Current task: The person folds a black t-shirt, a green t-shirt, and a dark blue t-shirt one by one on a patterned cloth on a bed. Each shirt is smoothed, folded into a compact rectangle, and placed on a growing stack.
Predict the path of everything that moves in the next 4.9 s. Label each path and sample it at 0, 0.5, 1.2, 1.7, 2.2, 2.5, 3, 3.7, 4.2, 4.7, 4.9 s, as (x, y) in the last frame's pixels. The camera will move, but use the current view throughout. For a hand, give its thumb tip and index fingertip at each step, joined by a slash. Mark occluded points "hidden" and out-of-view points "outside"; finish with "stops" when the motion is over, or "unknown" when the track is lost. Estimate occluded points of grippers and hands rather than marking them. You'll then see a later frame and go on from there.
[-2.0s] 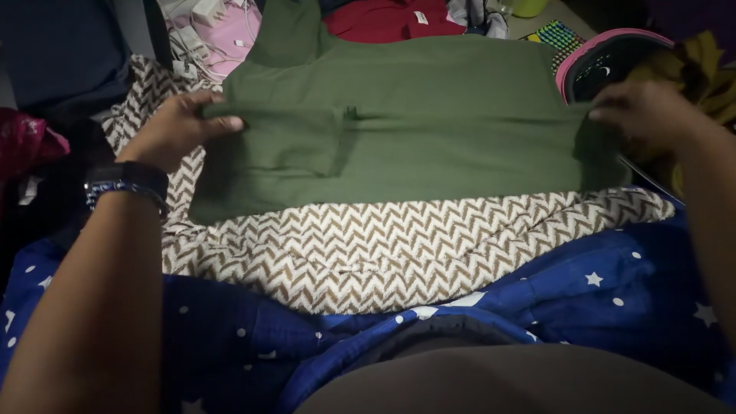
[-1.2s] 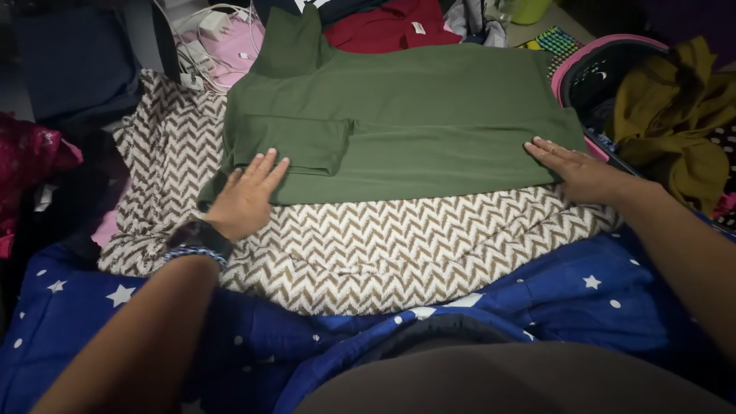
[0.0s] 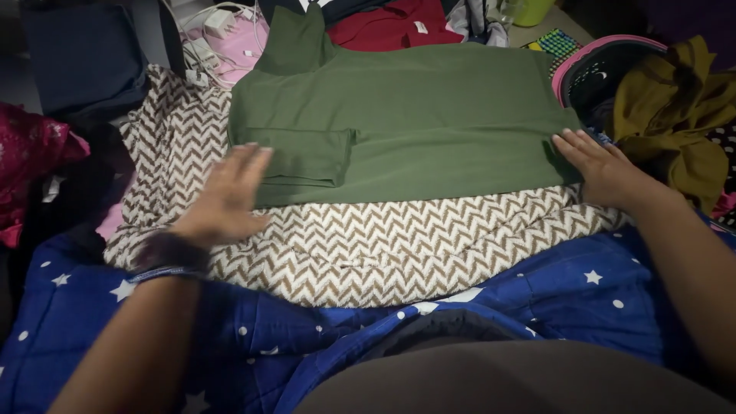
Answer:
green t-shirt: (400, 127) (404, 114) (403, 131) (396, 135) (390, 141) (385, 145) (395, 147) (391, 162) (402, 169) (402, 168) (394, 170)
left hand: (257, 217)/(256, 153) (213, 167)/(263, 137) (301, 145)/(306, 128) (314, 118)/(309, 92) (316, 95)/(299, 72) (271, 78)/(241, 76) (270, 61)/(244, 58) (223, 167)/(220, 169) (221, 204)/(222, 188) (325, 164)/(320, 135) (286, 144)/(269, 121)
right hand: (586, 195)/(556, 142) (624, 167)/(564, 133) (543, 145)/(531, 125) (535, 142)/(527, 107) (460, 109)/(467, 81) (501, 101)/(512, 64) (488, 75)/(482, 51) (575, 160)/(545, 135) (597, 188)/(560, 160) (518, 150)/(528, 121) (516, 149)/(532, 126)

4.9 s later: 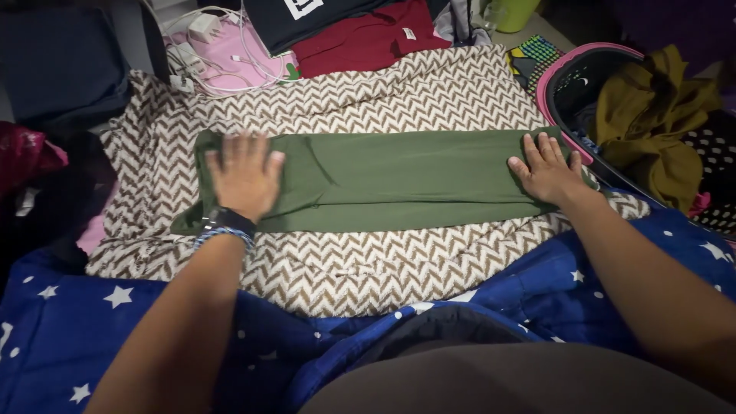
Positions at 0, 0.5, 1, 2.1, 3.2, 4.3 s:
green t-shirt: (389, 182) (391, 182) (393, 185) (320, 178) (400, 162) (405, 160)
left hand: (276, 157)/(259, 132) (250, 170)/(203, 170) (247, 182)/(235, 193) (159, 163)/(148, 146) (349, 217)/(353, 156) (360, 211)/(370, 160)
right hand: (513, 160)/(528, 136) (496, 166)/(506, 130) (554, 173)/(584, 174) (491, 152)/(505, 123) (455, 142)/(454, 112) (489, 145)/(491, 109)

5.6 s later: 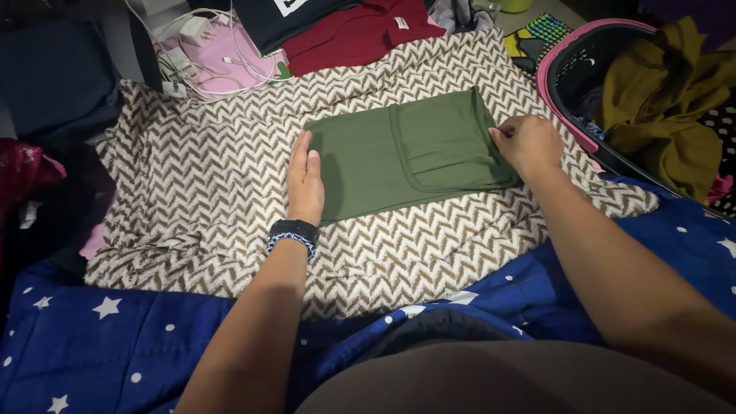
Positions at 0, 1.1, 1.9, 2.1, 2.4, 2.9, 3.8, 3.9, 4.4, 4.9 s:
green t-shirt: (403, 155) (400, 151) (403, 150) (399, 157) (398, 150) (406, 142) (413, 126) (408, 106) (345, 32) outside
left hand: (312, 153)/(308, 132) (360, 159)/(347, 128) (346, 144)/(327, 119) (334, 161)/(320, 132) (342, 183)/(321, 152) (341, 183)/(338, 162) (329, 148)/(325, 122) (318, 130)/(314, 103) (261, 73)/(248, 43) outside
right hand: (492, 133)/(502, 132) (502, 128)/(512, 95) (449, 135)/(464, 107) (458, 134)/(466, 107) (486, 139)/(487, 113) (461, 164)/(440, 186) (495, 106)/(482, 100) (496, 80)/(478, 76) (447, 12)/(424, 8) outside

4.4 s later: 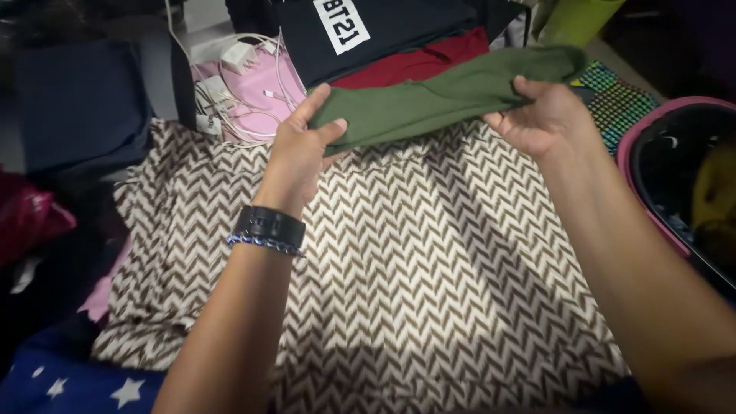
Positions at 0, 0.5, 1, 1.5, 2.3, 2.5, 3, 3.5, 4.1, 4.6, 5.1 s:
green t-shirt: (443, 101) (384, 24) (369, 37) (378, 26) stops
mustard yellow garment: (715, 207) (715, 207) (715, 207) (715, 207) (715, 207) (715, 207) (715, 207) (715, 207) (715, 207) outside (717, 174)
left hand: (342, 121)/(328, 88) (313, 23)/(308, 11) (321, 63)/(313, 46) (335, 107)/(315, 80) (396, 233)/(392, 187) (403, 244)/(398, 198) (402, 251)/(394, 216) (401, 247)/(391, 210) (522, 214)/(528, 168) (525, 218)/(527, 183) (522, 223)/(524, 190)
right hand: (519, 76)/(496, 69) (451, 18)/(440, 18) (443, 26)/(440, 34) (433, 79)/(449, 58) (466, 221)/(477, 175) (473, 222)/(485, 175) (462, 245)/(461, 210) (531, 224)/(520, 206) (677, 179)/(700, 155) (659, 223)/(735, 203) outside

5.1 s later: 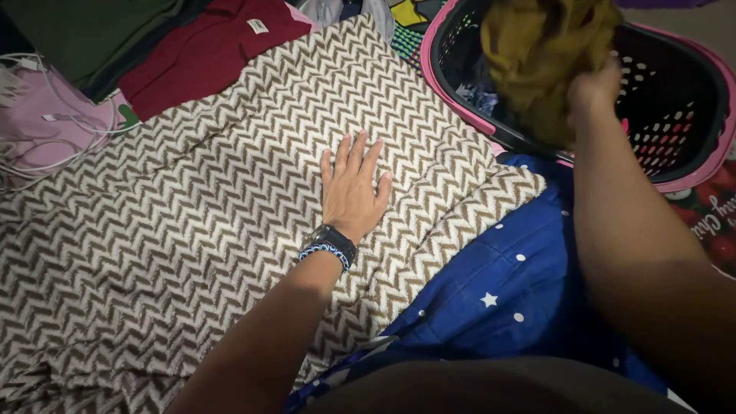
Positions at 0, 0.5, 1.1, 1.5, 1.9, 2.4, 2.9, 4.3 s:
mustard yellow garment: (546, 58) (518, 52) (509, 56) stops
dark blue t-shirt: hidden hidden hidden hidden hidden (601, 119) (608, 127) (592, 63)
bright pink garment: (623, 127) (623, 127) (613, 121) (606, 117) (602, 115) (589, 123) (571, 136) (571, 136)
left hand: (387, 174)/(378, 140) (386, 178)/(378, 143) (386, 178)/(378, 144) (387, 178)/(379, 144) (386, 179)/(381, 145) (384, 184)/(377, 149) (381, 184)/(374, 149) (422, 184)/(398, 130)
right hand: (585, 82)/(605, 49) (507, 60)/(521, 24) (535, 88)/(520, 89) (564, 143)/(568, 146) (583, 141)/(599, 108) (564, 164)/(561, 166) (599, 136)/(623, 133) (645, 52)/(604, 45)

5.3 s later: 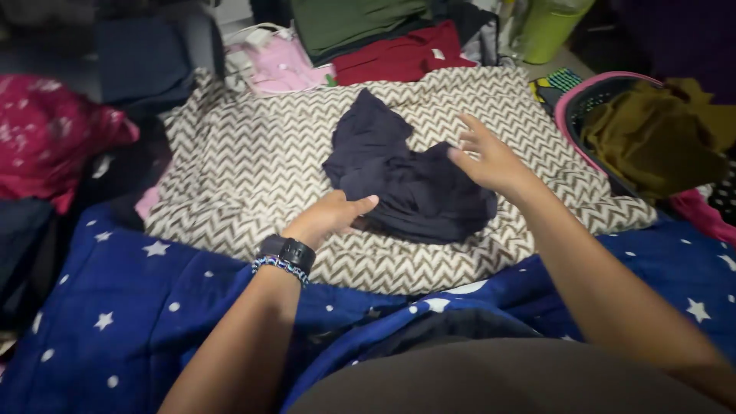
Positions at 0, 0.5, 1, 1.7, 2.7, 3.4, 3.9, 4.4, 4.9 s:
dark blue t-shirt: (405, 178) (397, 188) (456, 136) (381, 164) (437, 166) (437, 166) (444, 169) (475, 167) (462, 174)
left hand: (374, 201)/(371, 208) (335, 161)/(332, 159) (285, 126)/(307, 118) (205, 85)/(238, 82) (357, 174)/(351, 163) (373, 183)/(389, 166) (383, 185)/(384, 176) (378, 161)/(366, 166) (341, 160)/(354, 159)
right hand: (453, 157)/(462, 115) (467, 194)/(471, 182) (669, 140)/(649, 114) (475, 183)/(468, 152) (418, 180)/(410, 177) (448, 145)/(439, 137) (394, 214)/(402, 193) (569, 90)/(546, 90) (547, 127)/(545, 132)

